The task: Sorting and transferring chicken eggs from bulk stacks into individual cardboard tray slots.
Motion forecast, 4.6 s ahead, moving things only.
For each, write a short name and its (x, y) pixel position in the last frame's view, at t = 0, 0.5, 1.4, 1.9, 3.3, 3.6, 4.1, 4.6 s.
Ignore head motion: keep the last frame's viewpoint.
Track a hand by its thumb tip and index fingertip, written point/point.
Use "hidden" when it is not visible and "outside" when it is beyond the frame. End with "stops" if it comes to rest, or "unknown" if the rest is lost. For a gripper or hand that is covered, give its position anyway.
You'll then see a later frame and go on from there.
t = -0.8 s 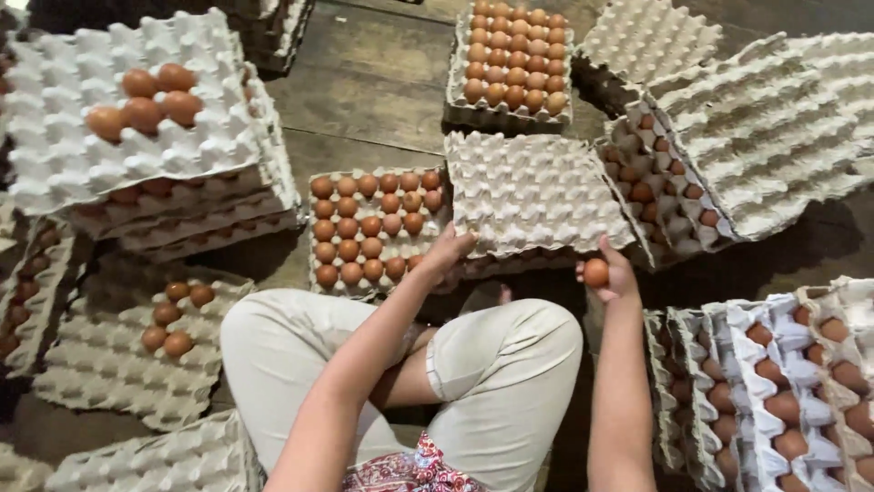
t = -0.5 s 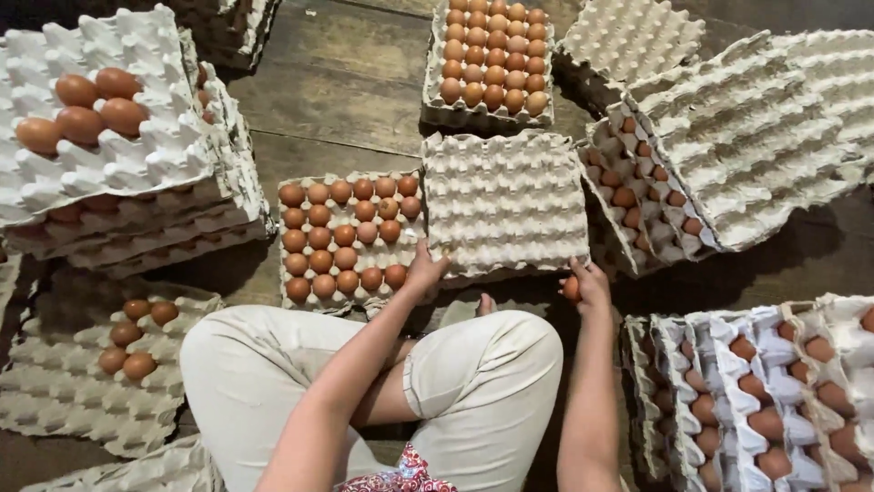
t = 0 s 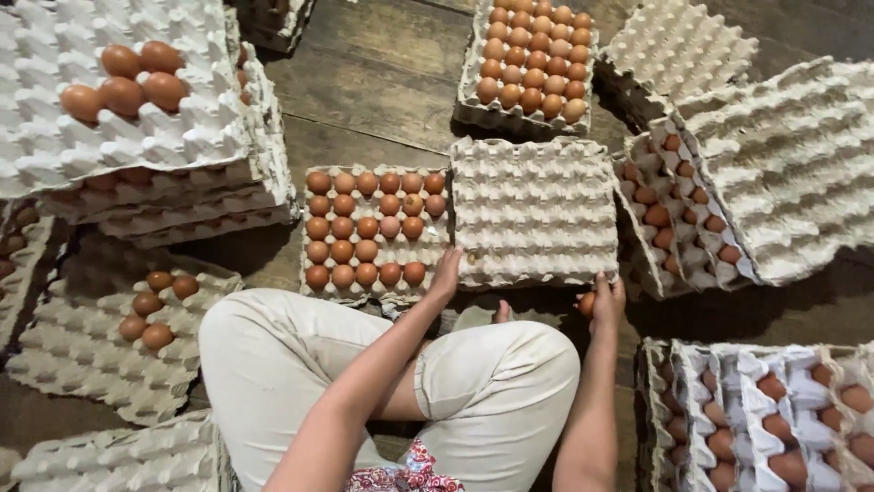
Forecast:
brown egg: (587, 303) (586, 305) (585, 309) (582, 314) (594, 304) (595, 308) (599, 312) (603, 315)
left hand: (463, 245)/(454, 243) (463, 232)/(458, 243) (473, 238)/(452, 241) (470, 213)/(459, 228) (494, 244)/(467, 259) (491, 250)/(470, 264) (499, 252)/(464, 216) (551, 271)/(548, 241)
right hand: (600, 271)/(604, 269) (604, 258)/(602, 264) (593, 268)/(591, 274) (593, 269)/(595, 280) (608, 257)/(607, 272) (606, 261)/(610, 271) (617, 262)/(627, 265) (624, 290)/(619, 290)

